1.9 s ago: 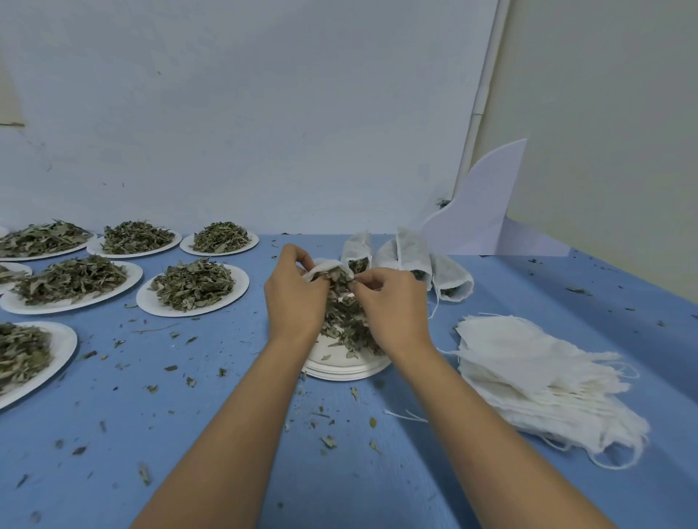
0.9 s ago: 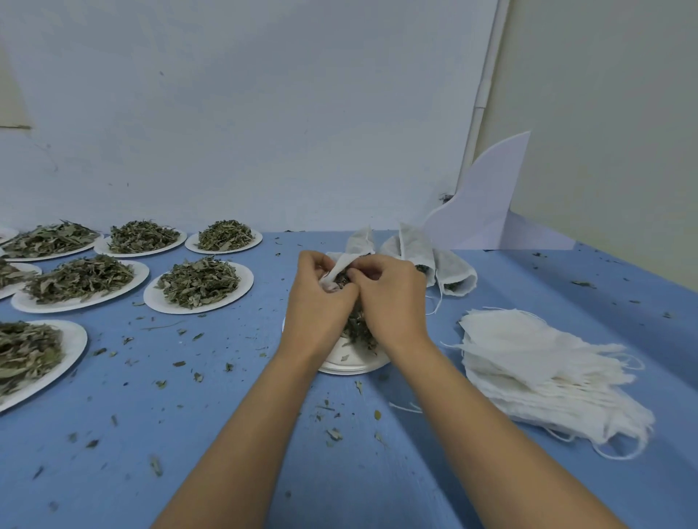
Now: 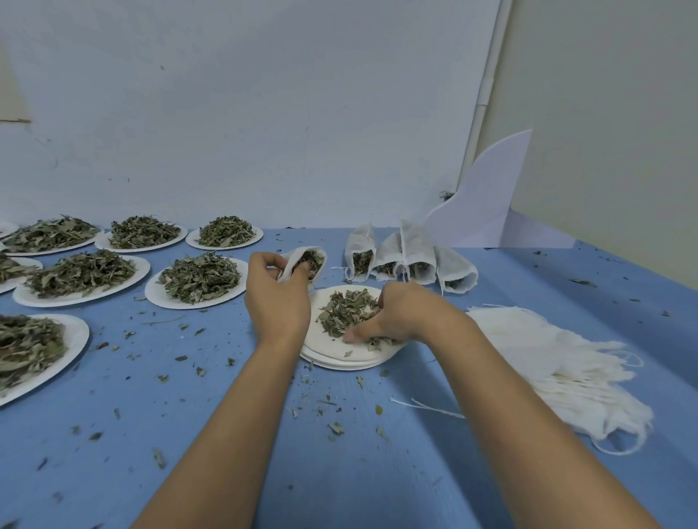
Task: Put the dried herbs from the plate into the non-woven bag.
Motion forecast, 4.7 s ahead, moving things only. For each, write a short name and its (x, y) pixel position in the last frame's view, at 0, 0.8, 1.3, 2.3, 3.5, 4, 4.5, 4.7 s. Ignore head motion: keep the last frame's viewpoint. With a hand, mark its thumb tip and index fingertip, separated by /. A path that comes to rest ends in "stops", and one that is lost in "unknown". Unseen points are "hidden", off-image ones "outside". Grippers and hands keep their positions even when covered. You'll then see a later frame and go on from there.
white non-woven drawstring bag: (305, 263) (302, 261) (299, 260) (299, 262) (321, 268) (324, 283) (296, 284) (296, 282)
bunch of dried green herbs: (349, 313) (332, 310) (340, 300) (343, 306) (356, 287) (372, 296) (353, 289) (353, 285)
left hand: (301, 256)/(284, 261) (296, 255)/(281, 260) (294, 254)/(279, 259) (295, 257)/(278, 261) (318, 261)/(313, 265) (386, 312)/(369, 281) (363, 288)/(341, 285) (358, 283)/(338, 282)
right hand: (342, 337)/(385, 326) (305, 323)/(315, 288) (316, 298)/(338, 260) (328, 287)/(350, 273) (341, 268)/(345, 264) (365, 284)/(360, 289) (358, 284)/(351, 285) (371, 277)/(350, 274)

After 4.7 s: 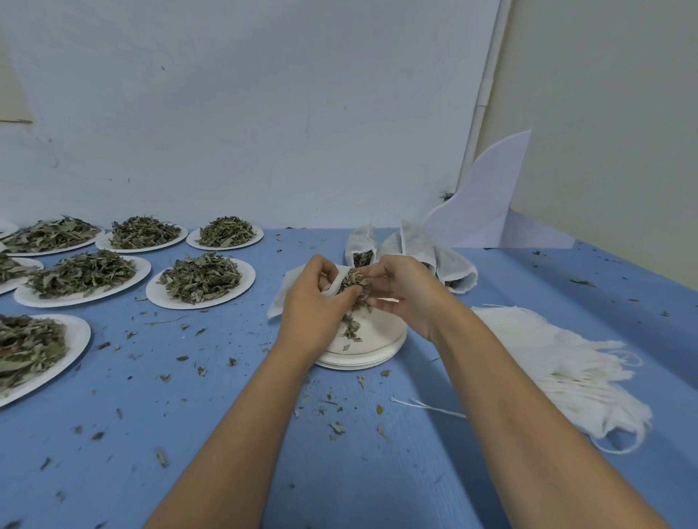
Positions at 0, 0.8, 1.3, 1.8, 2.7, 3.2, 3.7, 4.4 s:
white non-woven drawstring bag: (297, 282) (334, 275) (331, 274) (344, 274) (319, 269) (311, 269) stops
bunch of dried green herbs: (353, 285) (347, 288) (337, 286) (349, 281) (321, 273) (312, 271) stops
left hand: (359, 283)/(338, 282) (342, 277)/(331, 285) (320, 276)/(315, 285) (354, 293)/(340, 282) (318, 267)/(308, 279) (306, 265)/(299, 277) stops
right hand: (371, 277)/(351, 274) (346, 286)/(351, 271) (336, 285)/(340, 276) (352, 278)/(355, 272) (330, 331)/(344, 317) (331, 309)/(344, 278) (336, 310)/(344, 288) (327, 314)/(334, 309)

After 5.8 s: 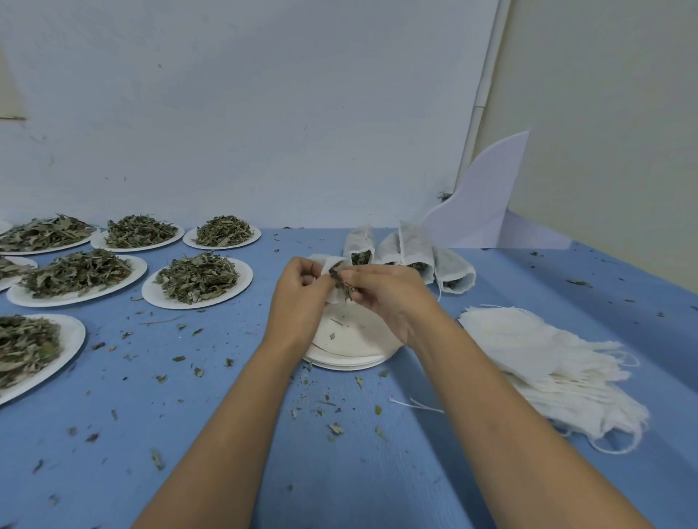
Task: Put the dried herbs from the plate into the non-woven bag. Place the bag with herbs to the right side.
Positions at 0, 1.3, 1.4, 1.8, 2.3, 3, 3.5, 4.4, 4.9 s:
white non-woven drawstring bag: (328, 267) (312, 270) (314, 273) (321, 276) (339, 262) (389, 183) (390, 228) (385, 234) (385, 234)
white non-woven drawstring bag: (518, 340) (518, 340) (518, 340) (518, 340) (518, 340) (518, 340) (518, 340) (534, 334) (483, 349)
bunch of dried green herbs: (339, 279) (315, 272) (315, 275) (323, 283) (335, 261) hidden hidden hidden hidden
left hand: (330, 279)/(327, 273) (304, 265)/(296, 281) (305, 268)/(298, 282) (301, 280)/(301, 286) (328, 260)/(321, 257) (372, 197)/(384, 182) (381, 236)/(380, 213) (425, 323)/(413, 300) (451, 331)/(439, 322)
right hand: (341, 279)/(337, 276) (346, 278)/(343, 271) (339, 279)/(336, 266) (329, 275)/(341, 283) (334, 270)/(340, 264) (419, 196)/(401, 171) (408, 234)/(407, 236) (450, 317)/(468, 331) (457, 295)/(450, 304)

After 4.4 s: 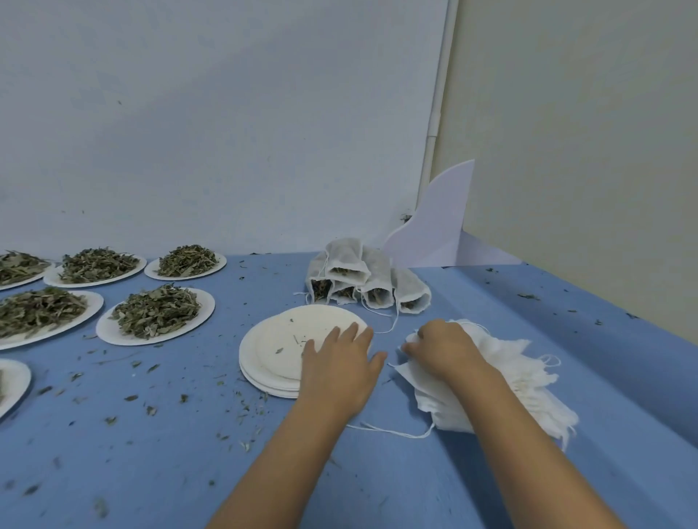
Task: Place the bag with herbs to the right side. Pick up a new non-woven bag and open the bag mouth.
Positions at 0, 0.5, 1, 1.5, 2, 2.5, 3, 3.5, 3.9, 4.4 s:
white non-woven drawstring bag: (474, 351) (431, 368) (350, 320) (294, 281) (283, 293) (284, 301) (291, 297) (303, 316) (294, 310) (292, 310)
left hand: (380, 345)/(371, 323) (403, 352)/(394, 343) (292, 279)/(314, 270) (302, 266)/(294, 229) (277, 280)/(282, 277) (270, 306)/(273, 283) (277, 302)/(278, 297) (239, 286)/(232, 279) (274, 302)/(270, 308) (284, 307)/(281, 314)
right hand: (405, 338)/(421, 350) (410, 316)/(406, 325) (387, 298)/(383, 300) (320, 279)/(309, 293) (300, 287)/(294, 277) (307, 302)/(302, 292) (323, 305)/(323, 286) (342, 305)/(338, 293) (315, 305)/(326, 298) (309, 310)/(311, 309)

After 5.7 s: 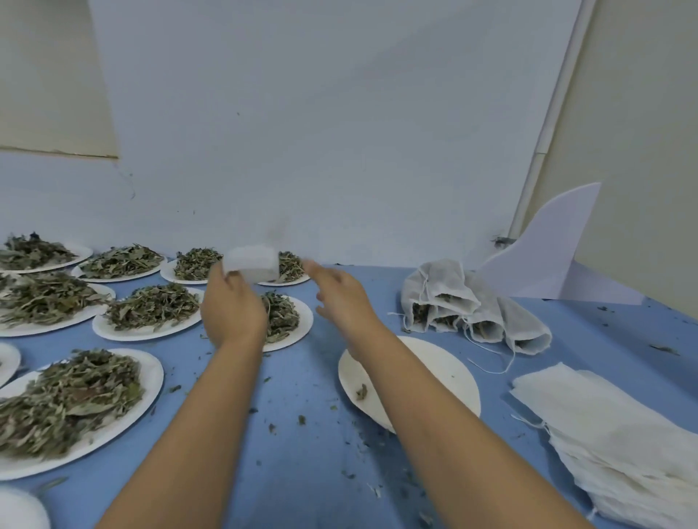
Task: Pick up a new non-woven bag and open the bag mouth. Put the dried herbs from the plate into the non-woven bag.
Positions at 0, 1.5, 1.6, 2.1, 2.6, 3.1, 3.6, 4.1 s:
white non-woven drawstring bag: (251, 263) (344, 310) (350, 311) (365, 304) (295, 307) (363, 329) (380, 324) (383, 327)
white paper plate of herbs: (273, 322) (436, 395) (440, 397) (446, 397) (472, 422) stops
bunch of dried green herbs: (277, 315) (412, 371) (414, 373) (413, 371) (392, 368) (399, 365) (420, 340) (437, 317)
left hand: (218, 271)/(230, 259) (307, 335)/(317, 335) (314, 340)/(327, 332) (337, 336)/(350, 312) (264, 318)/(263, 294) (335, 315)/(350, 335) (355, 314)/(366, 350) (359, 319)/(363, 347)
right hand: (301, 264)/(317, 276) (472, 346)/(490, 365) (474, 348)/(491, 367) (455, 342)/(441, 351) (383, 370)/(384, 331) (401, 361)/(398, 333) (433, 327)/(429, 310) (449, 309)/(453, 297)

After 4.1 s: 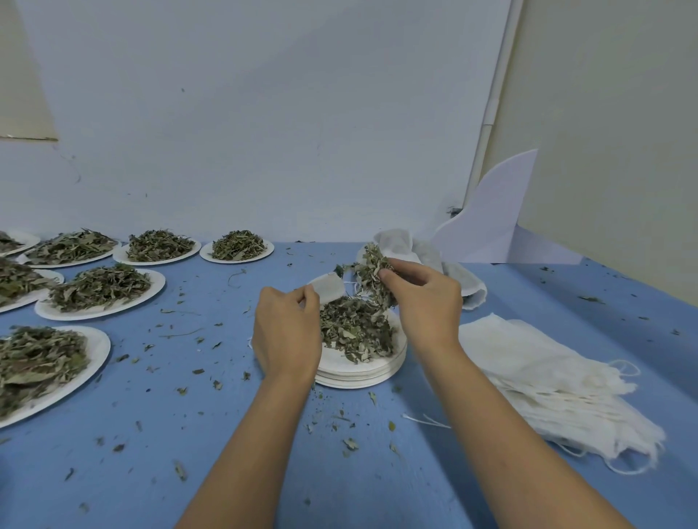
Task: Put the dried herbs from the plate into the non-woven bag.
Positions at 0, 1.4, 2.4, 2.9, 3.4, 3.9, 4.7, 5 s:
white non-woven drawstring bag: (325, 289) (310, 279) (315, 286) (306, 285) (311, 276) (312, 277) (330, 267) (324, 264)
bunch of dried green herbs: (371, 275) (357, 305) (363, 301) (356, 295) (350, 292) stops
left hand: (300, 282)/(308, 309) (334, 295)/(341, 290) (361, 285)/(361, 291) (358, 292)/(344, 285) (338, 285)/(340, 283) (359, 281)/(339, 283) (341, 278)/(321, 263) (340, 281)/(337, 268)
right hand: (381, 267)/(386, 256) (359, 305)/(347, 295) (363, 286)/(359, 274) (361, 287)/(345, 286) (357, 285)/(349, 271) (361, 295)/(355, 278) (366, 279)/(361, 260) (357, 282)/(350, 271)

